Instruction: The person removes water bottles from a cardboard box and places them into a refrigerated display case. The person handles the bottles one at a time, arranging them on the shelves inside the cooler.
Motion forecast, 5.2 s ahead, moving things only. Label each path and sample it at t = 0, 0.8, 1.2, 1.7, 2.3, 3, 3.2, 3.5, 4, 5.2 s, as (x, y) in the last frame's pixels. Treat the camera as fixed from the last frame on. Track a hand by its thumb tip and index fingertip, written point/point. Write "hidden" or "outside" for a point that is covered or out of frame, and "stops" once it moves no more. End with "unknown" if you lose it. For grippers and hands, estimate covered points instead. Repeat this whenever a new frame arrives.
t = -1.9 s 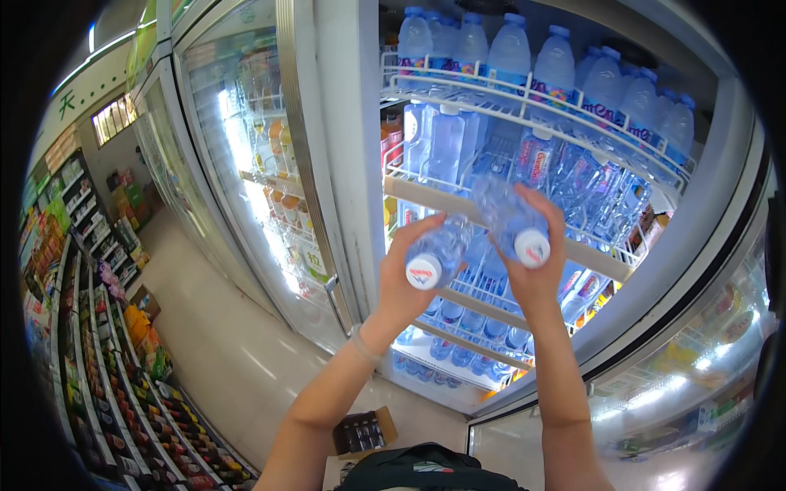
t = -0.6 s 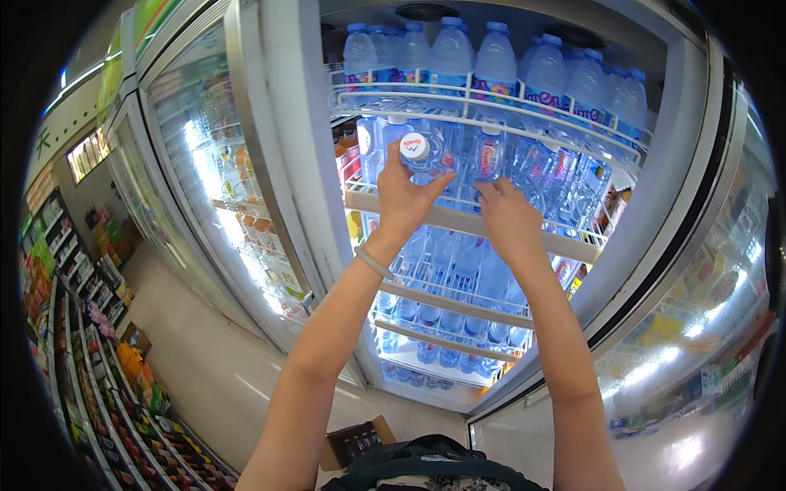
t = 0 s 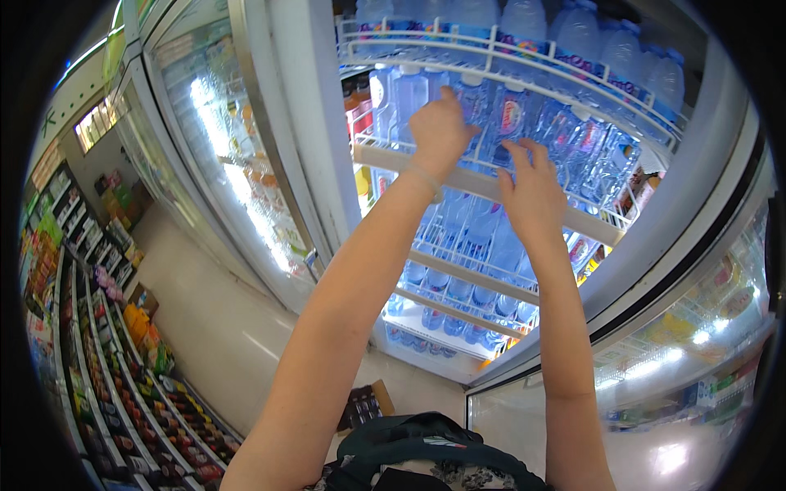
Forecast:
small clear water bottle with white cap: hidden hidden hidden hidden (362, 424) (398, 413) (399, 330) (420, 163) (460, 114) hidden
small clear water bottle with white cap: hidden hidden hidden hidden (377, 428) (421, 411) (435, 338) (494, 306) (538, 284) (478, 108)
left hand: (478, 131)/(446, 97) (355, 411)/(355, 408) (360, 418)/(360, 418) (375, 424)/(370, 423) (366, 416)/(361, 424) (404, 417)/(400, 409) (406, 349)/(400, 326) (442, 188)/(418, 153) (464, 144)/(439, 107) (365, 343)/(363, 333)
right hand: (504, 174)/(507, 148) (392, 415)/(389, 414) (373, 413)/(380, 409) (384, 414)/(390, 416) (372, 413)/(372, 423) (415, 404)/(417, 405) (426, 347)/(440, 328) (480, 323)/(501, 287) (520, 306)/(550, 269) (465, 114)/(497, 83)

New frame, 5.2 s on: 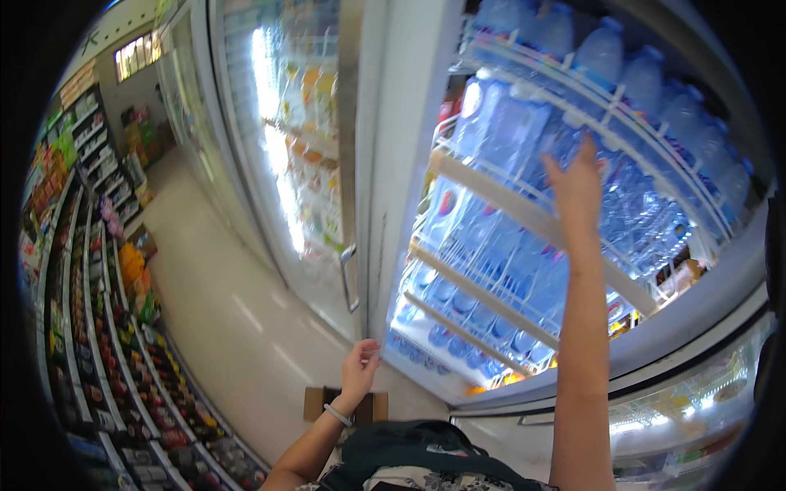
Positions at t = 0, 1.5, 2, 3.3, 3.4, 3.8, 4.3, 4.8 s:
small clear water bottle with white cap: hidden hidden (347, 430) (513, 189) (528, 160) (541, 142) (540, 156) (537, 153)
small clear water bottle with white cap: hidden hidden (360, 435) (485, 391) (486, 395) (523, 375) (556, 321) (597, 244)
left hand: (377, 355)/(377, 344) (347, 428)/(342, 430) (348, 417)/(340, 426) (531, 222)/(513, 181) (539, 199)/(514, 166) (548, 176)/(516, 152) (546, 185)/(520, 162) (533, 188)/(512, 160)
right hand: (548, 156)/(585, 135) (360, 422)/(362, 424) (356, 420)/(354, 427) (478, 409)/(492, 385) (479, 413)/(494, 391) (509, 396)/(530, 371) (539, 347)/(581, 306) (577, 271)/(611, 242)

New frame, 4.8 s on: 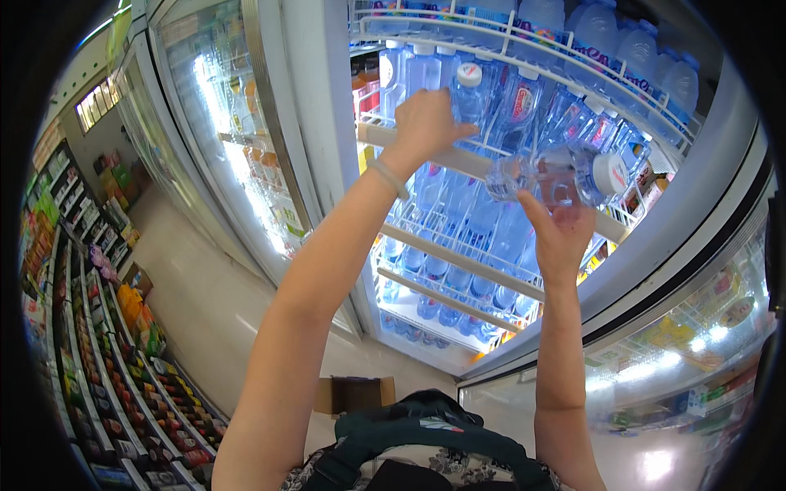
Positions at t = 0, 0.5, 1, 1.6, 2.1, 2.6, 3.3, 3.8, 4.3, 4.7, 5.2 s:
small clear water bottle with white cap: (555, 177) (513, 95) (461, 82) (494, 95) (474, 88) (489, 89) (487, 99) stops
tall bluish water bottle with white cap: hidden hidden hidden hidden hidden hidden hidden (452, 173) (452, 173) (464, 173) (442, 216)
left hand: (472, 132)/(445, 111) (463, 104)/(462, 88) (408, 210)/(410, 196) (343, 356)/(342, 348) (340, 400)/(339, 391) (378, 393)/(378, 387) (369, 395)/(371, 390) (367, 417)/(370, 413) (368, 410)/(371, 404) (371, 421)/(374, 415) (368, 417)/(370, 411)
right hand: (520, 198)/(552, 162) (486, 103)/(519, 83) (440, 101)/(487, 76) (459, 104)/(507, 91) (451, 106)/(500, 91) (464, 104)/(509, 77) (431, 183)/(457, 171) (433, 176)/(463, 168) (452, 195)/(486, 176) (456, 176)/(493, 164) (430, 218)/(455, 190)

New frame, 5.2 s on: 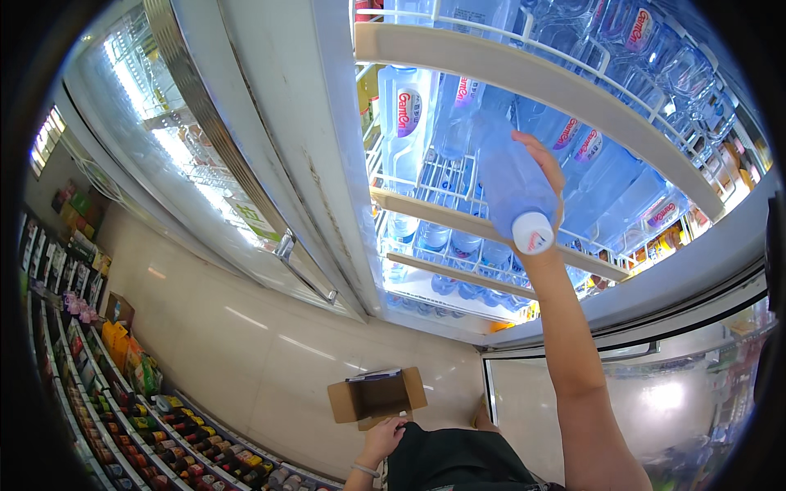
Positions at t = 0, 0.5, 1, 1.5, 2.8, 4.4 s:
tall bluish water bottle with white cap: (516, 187) (453, 127) (456, 138) (456, 138) (442, 176) (494, 205)
left hand: (404, 429)/(405, 421) (407, 436)/(408, 428) (395, 415)/(397, 406) (396, 401)/(397, 389) (449, 213)/(419, 162) (524, 208)/(498, 157)
right hand: (479, 187)/(526, 142) (449, 142)/(483, 110) (510, 99)/(512, 94) (513, 75)/(522, 73) (525, 138)/(517, 123) (531, 132)/(524, 126)

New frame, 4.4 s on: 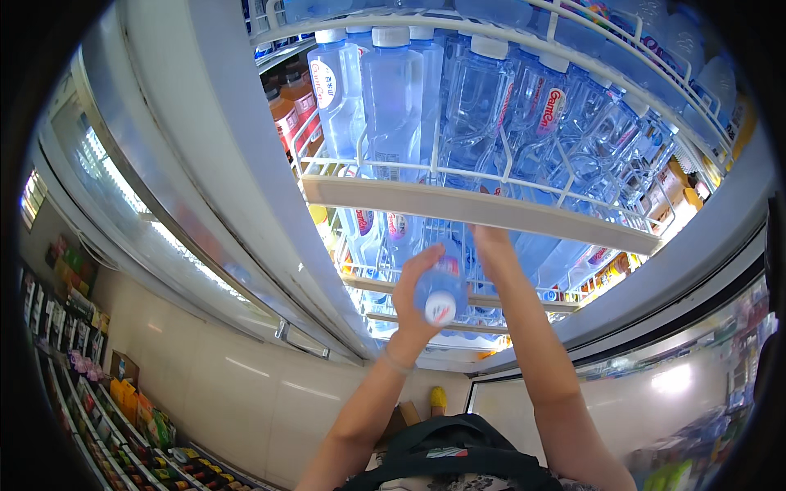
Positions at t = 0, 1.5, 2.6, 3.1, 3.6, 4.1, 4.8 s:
tall bluish water bottle with white cap: (441, 282) (404, 389) (460, 429) (475, 413) (516, 415) (513, 400) hidden
tall bluish water bottle with white cap: hidden hidden (497, 428) (519, 427) (543, 425) (540, 409) hidden
left hand: (466, 282)/(438, 247) (434, 406)/(409, 372) (457, 440)/(487, 409) (485, 392)/(500, 387) (518, 370)/(520, 357) (438, 182)/(439, 181) (429, 183)/(426, 184)
right hand: (476, 201)/(472, 191) (433, 184)/(439, 168) (534, 378)/(512, 370) (545, 424)/(509, 392) (575, 419)/(525, 390) (570, 401)/(519, 382) unknown

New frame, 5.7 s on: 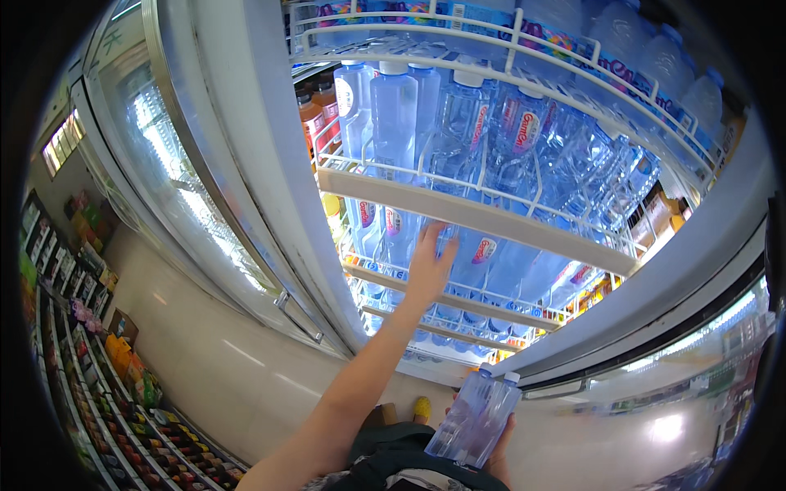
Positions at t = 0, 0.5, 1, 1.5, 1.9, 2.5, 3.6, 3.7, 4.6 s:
tall bluish water bottle with white cap: (459, 412) (424, 415) (396, 347) (388, 330) (396, 305) (396, 286) (431, 234) (432, 233) (421, 242)
tall bluish water bottle with white cap: (489, 421) (454, 424) (447, 358) (440, 285) (423, 238) (429, 232) hidden hidden hidden
left hand: (446, 242)/(439, 229) (430, 433)/(431, 414) (391, 366)/(392, 347) (409, 326)/(382, 295) (410, 301)/(388, 274) (416, 291)/(389, 252) (439, 238)/(412, 208) (441, 238)/(413, 207) (370, 387)/(364, 364)
right hand: (517, 412)/(467, 392) (471, 413)/(447, 405) (442, 357)/(453, 330) (414, 299)/(451, 262) (408, 249)/(440, 213) (421, 214)/(436, 203) (421, 221)/(446, 199) (420, 220)/(446, 200) (366, 396)/(359, 384)

